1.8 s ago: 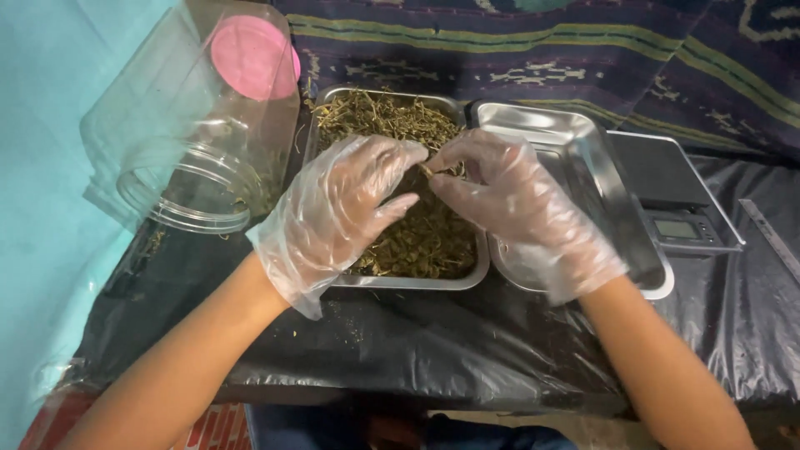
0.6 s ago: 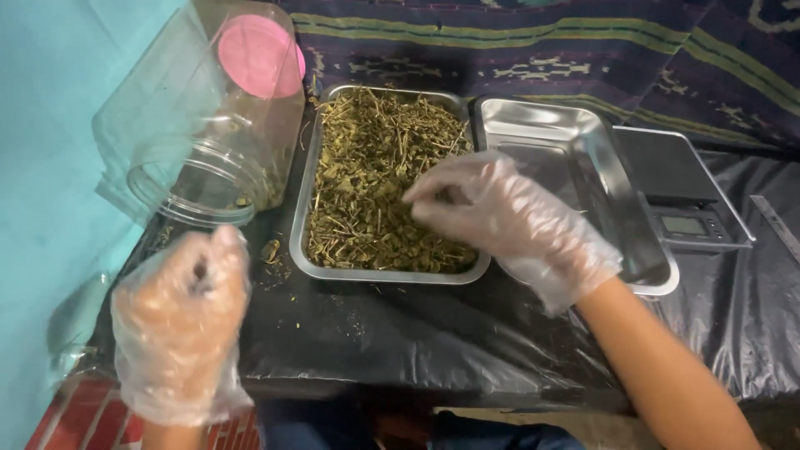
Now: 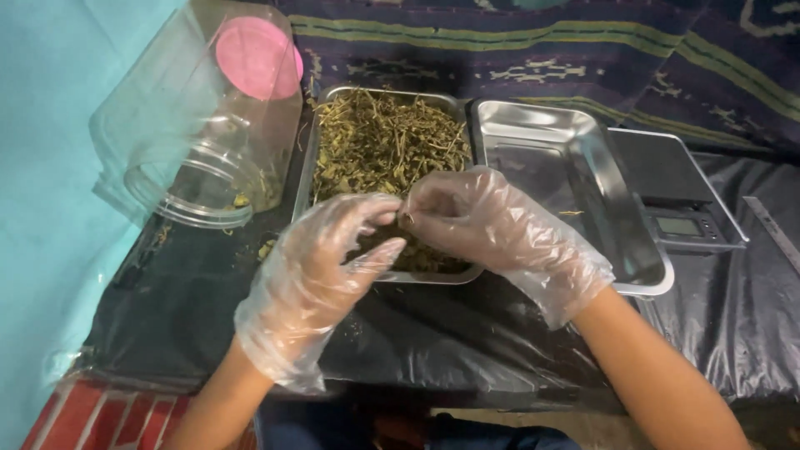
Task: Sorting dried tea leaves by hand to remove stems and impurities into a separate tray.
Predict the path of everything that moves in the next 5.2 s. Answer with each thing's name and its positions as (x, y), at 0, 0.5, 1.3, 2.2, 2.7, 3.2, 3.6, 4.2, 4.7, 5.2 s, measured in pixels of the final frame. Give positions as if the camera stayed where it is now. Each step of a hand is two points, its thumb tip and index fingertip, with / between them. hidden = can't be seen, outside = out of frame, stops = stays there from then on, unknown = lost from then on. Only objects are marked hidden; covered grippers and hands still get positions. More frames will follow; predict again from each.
curled dried tea leaf: (266, 250) (266, 250) (266, 250) (253, 235) (203, 190) stops
small dried tea leaf: (402, 219) (258, 233) hidden hidden hidden hidden hidden hidden hidden hidden
left hand: (401, 241)/(396, 204) (244, 242)/(249, 240) (271, 278)/(259, 235) (240, 242)/(241, 249) (222, 233)/(221, 263) (393, 135)/(407, 123) (382, 161)/(402, 168) (392, 195)/(380, 195) (387, 194)/(401, 181) (385, 191)/(394, 174)
right hand: (404, 223)/(406, 231) (422, 194)/(424, 211) (419, 193)/(419, 205) (419, 196)/(417, 210) (420, 194)/(414, 200) (407, 209)/(400, 192) (392, 213)/(385, 195) (436, 185)/(428, 182) (552, 162)/(547, 170) (444, 186)/(426, 176)

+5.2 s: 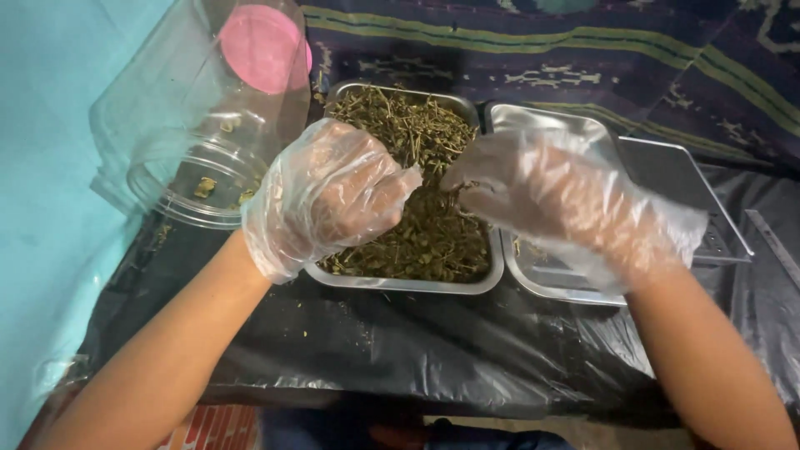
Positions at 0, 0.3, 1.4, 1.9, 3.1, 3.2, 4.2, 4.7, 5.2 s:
small dried tea leaf: hidden hidden hidden (208, 216) (252, 196) (252, 196) hidden hidden hidden
yellow-green dried tea leaf: hidden hidden hidden hidden (415, 242) (392, 243) hidden hidden hidden
left hand: (401, 197)/(412, 180) (403, 203)/(414, 186) (425, 198)/(443, 213) (199, 207)/(189, 226) (400, 250)/(400, 241) (383, 252)/(383, 242) (325, 109)/(376, 110) (360, 130)/(386, 131) (429, 191)/(423, 165)
right hand: (461, 193)/(441, 182) (490, 228)/(493, 223) (487, 218)/(479, 191) (471, 173)/(471, 185) (464, 209)/(471, 205) (465, 202)/(477, 202) (458, 190)/(456, 184) (418, 181)/(408, 157) (458, 174)/(460, 180)

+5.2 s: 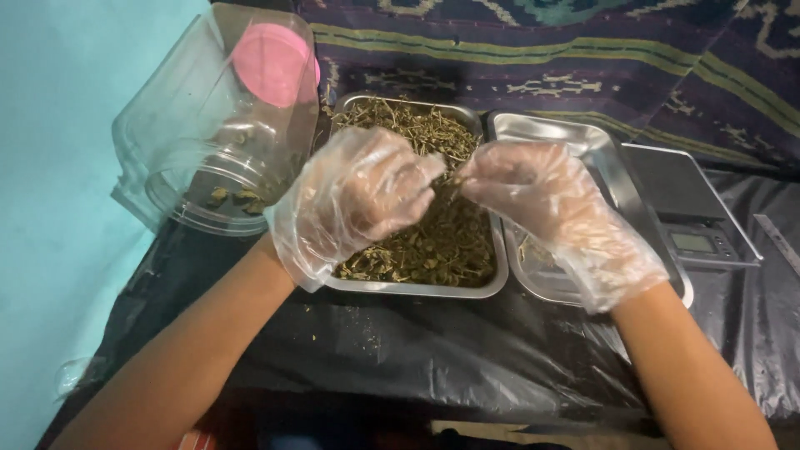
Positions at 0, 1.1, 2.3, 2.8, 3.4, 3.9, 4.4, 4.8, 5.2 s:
left hand: (438, 198)/(432, 173) (413, 213)/(443, 221) (426, 181)/(443, 192) (424, 160)/(424, 174) (426, 167)/(421, 181) (406, 173)/(398, 190) (403, 163)/(399, 183) (401, 161)/(422, 161) (397, 164)/(418, 167)
right hand: (466, 181)/(468, 188) (485, 166)/(488, 172) (455, 207)/(453, 168) (434, 225)/(423, 205) (463, 195)/(453, 185) (434, 151)/(428, 128) (474, 169)/(489, 175) (438, 167)/(426, 150) (437, 170)/(428, 164)

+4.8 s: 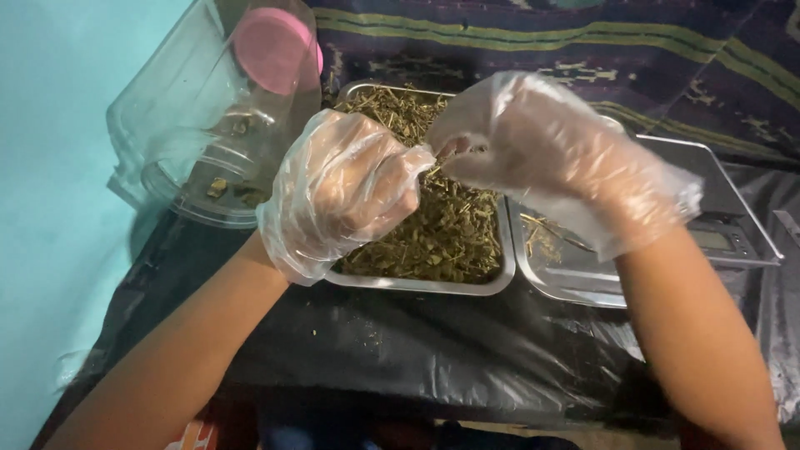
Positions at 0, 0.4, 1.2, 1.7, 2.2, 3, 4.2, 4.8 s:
left hand: (403, 153)/(425, 153) (398, 156)/(421, 159) (424, 152)/(421, 177) (408, 165)/(415, 173) (433, 158)/(414, 178) (417, 164)/(432, 168) (389, 148)/(417, 151) (409, 152)/(418, 161)
right hand: (443, 159)/(430, 142) (442, 162)/(432, 156) (524, 207)/(520, 205) (560, 207)/(566, 230) (481, 148)/(484, 146) (517, 195)/(505, 168) (455, 148)/(447, 140) (463, 151)/(456, 150)

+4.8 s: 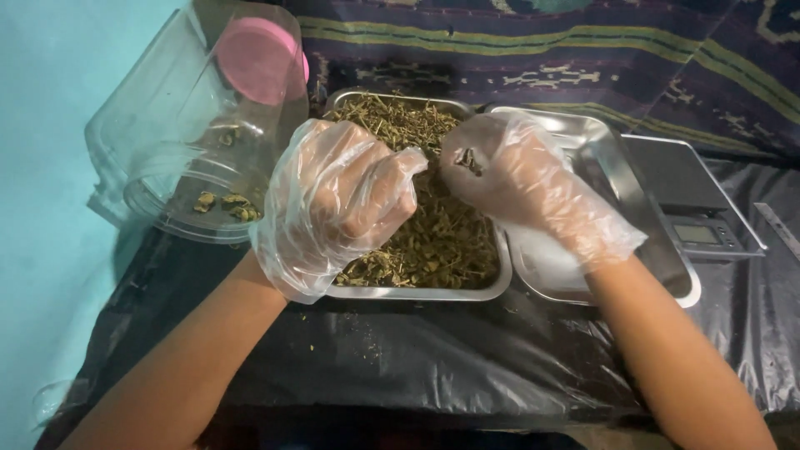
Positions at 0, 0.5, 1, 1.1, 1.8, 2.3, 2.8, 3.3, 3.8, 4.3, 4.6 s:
left hand: (399, 161)/(409, 170) (410, 161)/(404, 176) (394, 157)/(402, 171) (392, 156)/(399, 174) (425, 189)/(440, 166) (434, 179)/(426, 176) (222, 235)/(208, 240) (254, 237)/(250, 234) (418, 212)/(418, 177) (238, 239)/(228, 229) (224, 210)/(218, 208)
right hand: (452, 157)/(444, 156) (576, 161)/(574, 174) (465, 168)/(456, 162) (447, 183)/(439, 176) (445, 185)/(451, 188) (452, 191)/(453, 195) (463, 161)/(467, 179) (406, 223)/(402, 206) (431, 190)/(436, 194) (459, 156)/(464, 184) (451, 165)/(460, 189)

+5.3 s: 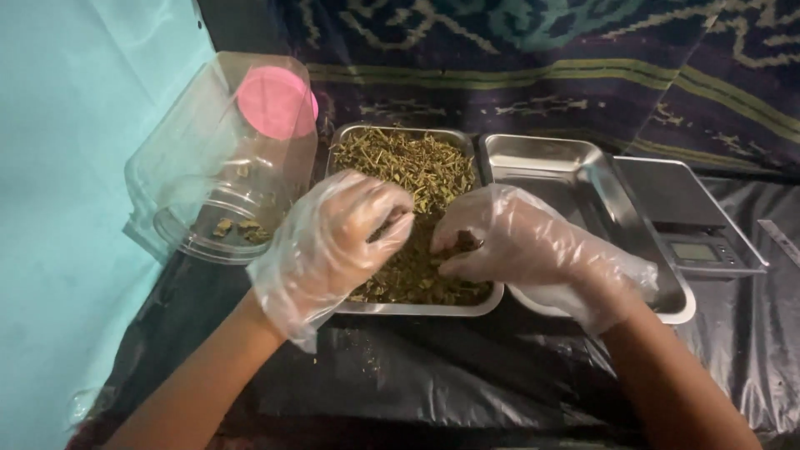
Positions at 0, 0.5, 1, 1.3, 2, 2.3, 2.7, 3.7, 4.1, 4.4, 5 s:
left hand: (407, 214)/(405, 210) (422, 231)/(421, 225) (411, 224)/(415, 222) (417, 231)/(421, 226) (423, 247)/(421, 246) (257, 270)/(247, 265) (234, 234)/(227, 217) (393, 217)/(395, 216) (386, 227)/(391, 222) (411, 248)/(403, 217) (384, 244)/(386, 234)
right hand: (442, 269)/(438, 252) (442, 235)/(434, 227) (432, 287)/(422, 285) (475, 234)/(456, 236) (445, 226)/(451, 226) (471, 186)/(472, 201) (464, 199)/(473, 212) (401, 247)/(409, 249) (402, 248)/(406, 251) (423, 224)/(435, 241) (435, 209)/(440, 226)

